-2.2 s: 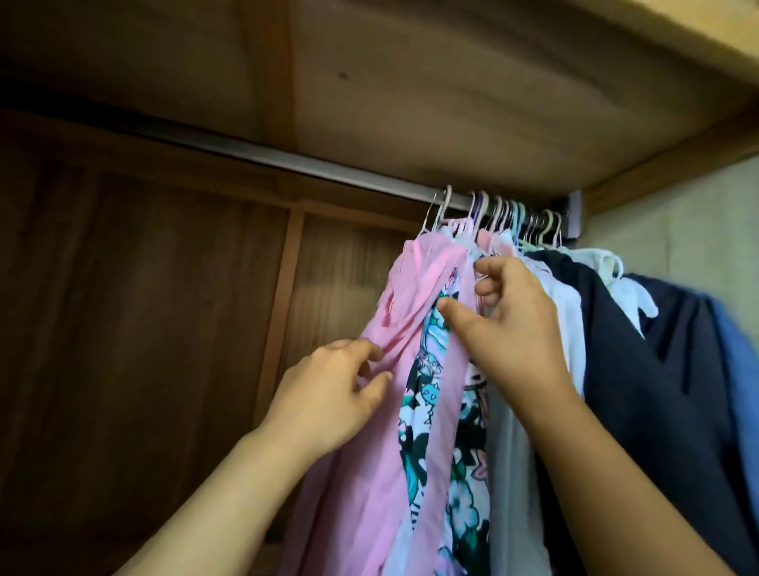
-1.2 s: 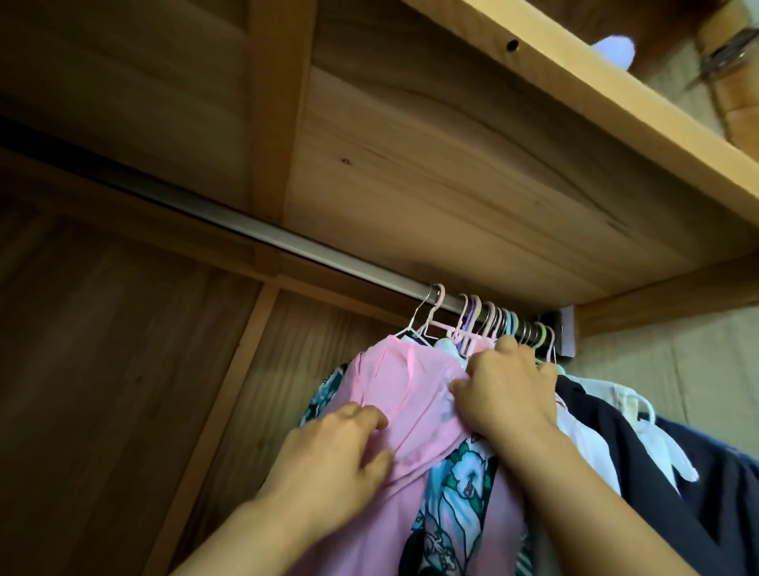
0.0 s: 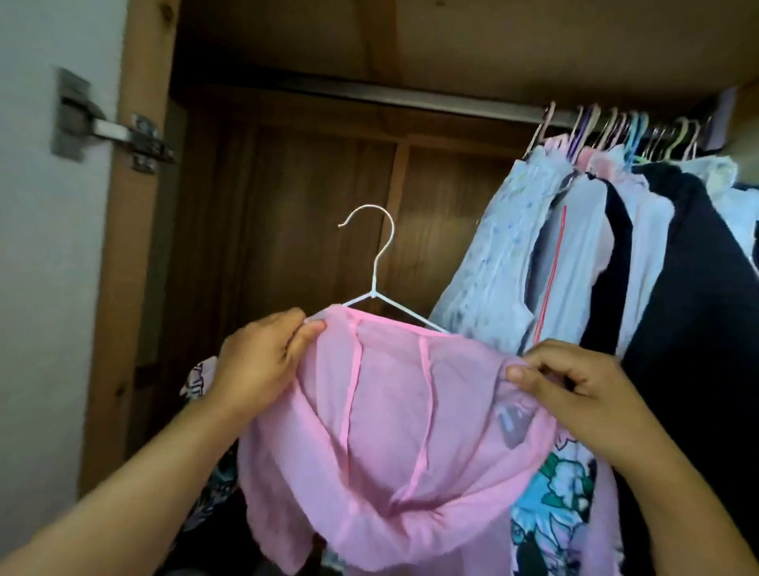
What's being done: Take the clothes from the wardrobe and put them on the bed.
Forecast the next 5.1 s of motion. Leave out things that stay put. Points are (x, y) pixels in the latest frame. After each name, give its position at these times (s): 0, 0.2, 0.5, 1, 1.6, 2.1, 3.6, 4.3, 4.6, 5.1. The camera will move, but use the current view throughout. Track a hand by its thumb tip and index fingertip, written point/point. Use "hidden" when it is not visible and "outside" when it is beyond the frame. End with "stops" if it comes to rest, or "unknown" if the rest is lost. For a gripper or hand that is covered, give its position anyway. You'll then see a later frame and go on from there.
pink hooded jacket over floral print on hanger: (397, 463) outside outside hidden hidden hidden hidden hidden hidden hidden
left hand: (321, 318)/(302, 348) (228, 426)/(185, 480) unknown
right hand: (500, 371)/(506, 382) (428, 456)/(439, 438) outside unknown

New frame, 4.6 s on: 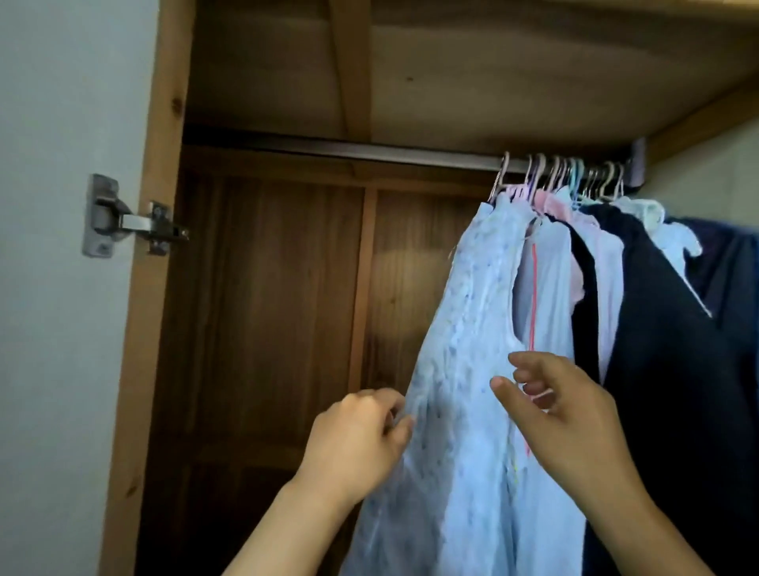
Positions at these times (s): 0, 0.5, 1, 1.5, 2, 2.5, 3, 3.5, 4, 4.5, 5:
white floral sleeveless dress on hanger: (457, 404) (457, 404) (493, 293) (482, 285) (474, 381) outside outside hidden hidden hidden hidden
left hand: (420, 410)/(414, 395) (474, 292)/(467, 287) (480, 264)/(470, 260) (451, 269)/(444, 273) (402, 273)/(376, 241) (307, 486)/(265, 534) unknown
right hand: (494, 380)/(503, 361) (510, 226)/(525, 205) (542, 222)/(543, 224) (534, 199)/(537, 208) (542, 304)/(554, 315) (507, 498)/(501, 460) outside unknown

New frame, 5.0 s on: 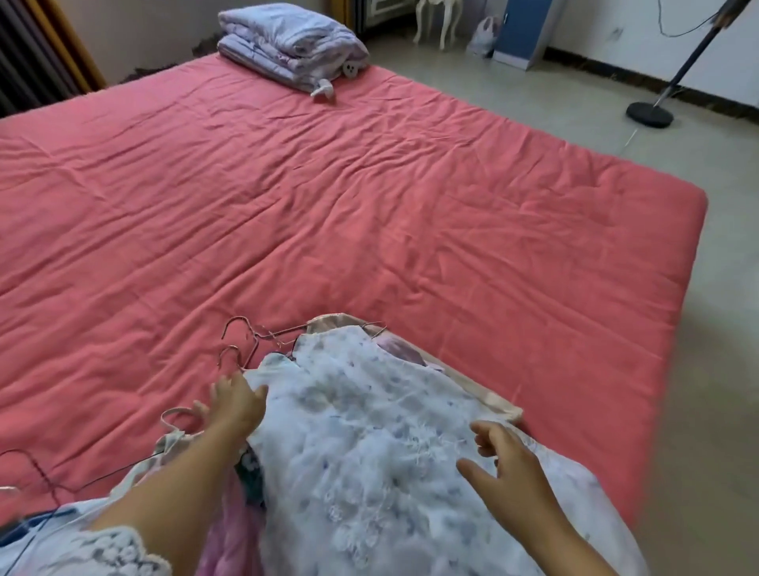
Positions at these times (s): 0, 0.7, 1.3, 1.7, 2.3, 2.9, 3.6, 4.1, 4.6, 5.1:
white floral sleeveless dress on hanger: (385, 475) outside stops
left hand: (265, 384)/(242, 374) outside unknown
right hand: (456, 456)/(463, 423) outside unknown

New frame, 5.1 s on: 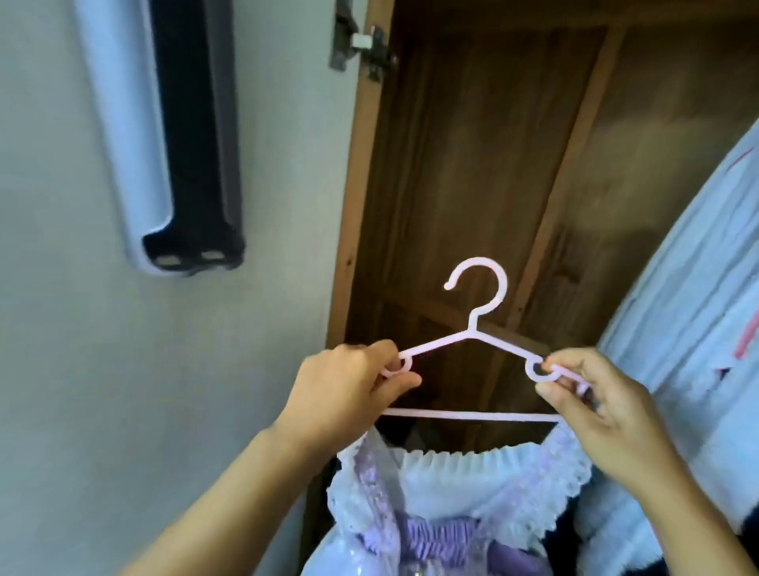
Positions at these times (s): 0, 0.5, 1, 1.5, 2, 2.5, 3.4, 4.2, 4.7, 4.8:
lilac and blue tulle dress on pink hanger: (439, 528) outside hidden hidden hidden hidden hidden hidden hidden hidden
right hand: (536, 392)/(536, 374) outside unknown

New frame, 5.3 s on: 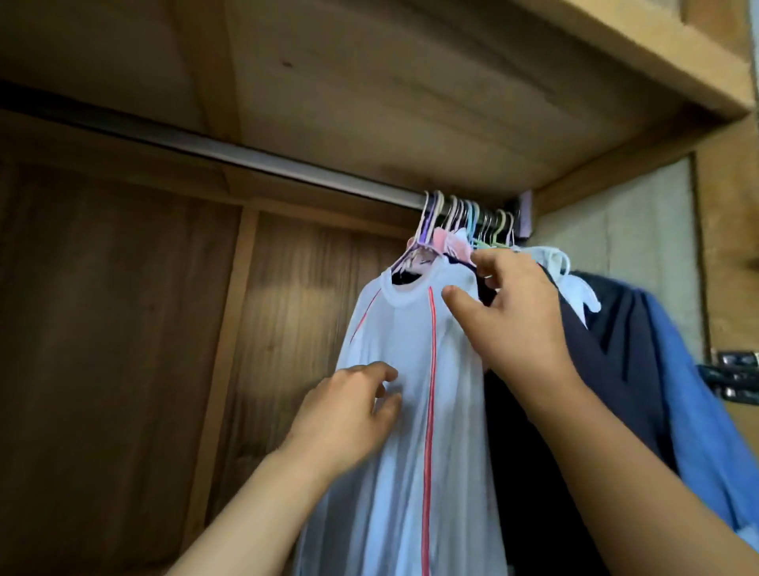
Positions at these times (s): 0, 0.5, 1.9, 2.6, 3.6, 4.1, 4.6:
white shirt with red piping on hanger: (421, 428) (439, 366) outside hidden hidden hidden hidden
left hand: (402, 386)/(403, 364) (428, 340)/(435, 301) outside unknown
right hand: (447, 288)/(463, 257) (469, 273)/(470, 273) outside/(380, 553) unknown

